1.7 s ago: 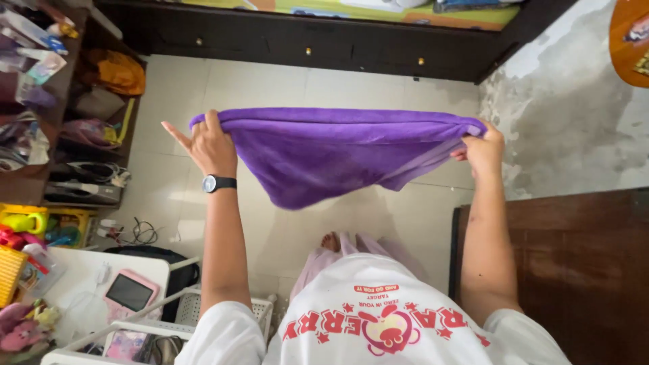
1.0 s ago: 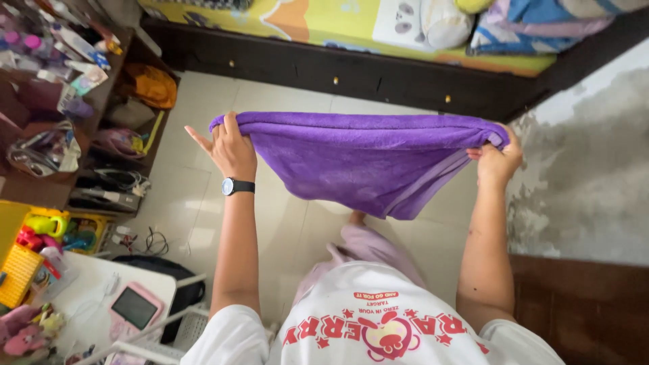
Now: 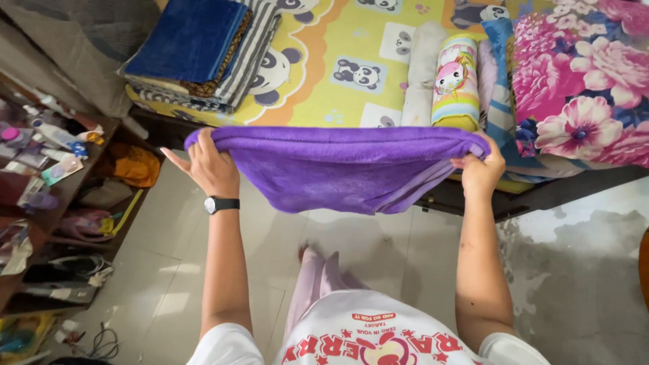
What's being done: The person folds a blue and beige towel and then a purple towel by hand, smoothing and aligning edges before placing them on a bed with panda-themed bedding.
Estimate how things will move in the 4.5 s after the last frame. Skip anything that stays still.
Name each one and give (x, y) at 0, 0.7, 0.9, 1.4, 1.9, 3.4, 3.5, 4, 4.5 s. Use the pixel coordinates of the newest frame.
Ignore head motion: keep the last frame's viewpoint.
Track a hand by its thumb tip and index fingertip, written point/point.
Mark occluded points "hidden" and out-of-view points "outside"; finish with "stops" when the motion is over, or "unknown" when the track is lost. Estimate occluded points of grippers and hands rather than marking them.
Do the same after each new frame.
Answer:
purple towel: (338, 167) (313, 48) outside (313, 29) (317, 97) (325, 86) (325, 86) (326, 85) (328, 74)
left hand: (212, 150)/(212, 133) outside outside (231, 37)/(229, 23) (239, 137)/(236, 129) (280, 93)/(267, 85) (278, 95)/(265, 88) (280, 66)/(270, 70) (281, 48)/(278, 47)
right hand: (471, 157)/(472, 135) outside outside (408, 79)/(417, 62) (383, 164)/(386, 157) (369, 112)/(377, 116) (367, 110)/(377, 113) (370, 74)/(384, 79) (387, 70)/(392, 68)

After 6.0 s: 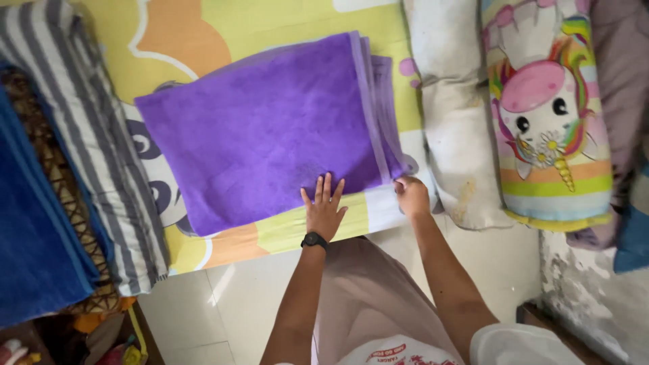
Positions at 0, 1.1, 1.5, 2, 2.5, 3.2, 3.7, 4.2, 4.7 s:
purple towel: (269, 132) (267, 132) (259, 158) (197, 276) outside outside outside outside outside
left hand: (345, 206)/(342, 177) (209, 205)/(216, 206) (191, 229)/(189, 220) (111, 357)/(103, 340) outside outside (51, 326)/(46, 309) outside outside
right hand: (394, 181)/(395, 180) (348, 173)/(347, 183) (373, 140)/(375, 130) (300, 123)/(313, 90) outside outside (58, 172)/(65, 152) outside (9, 262)/outside

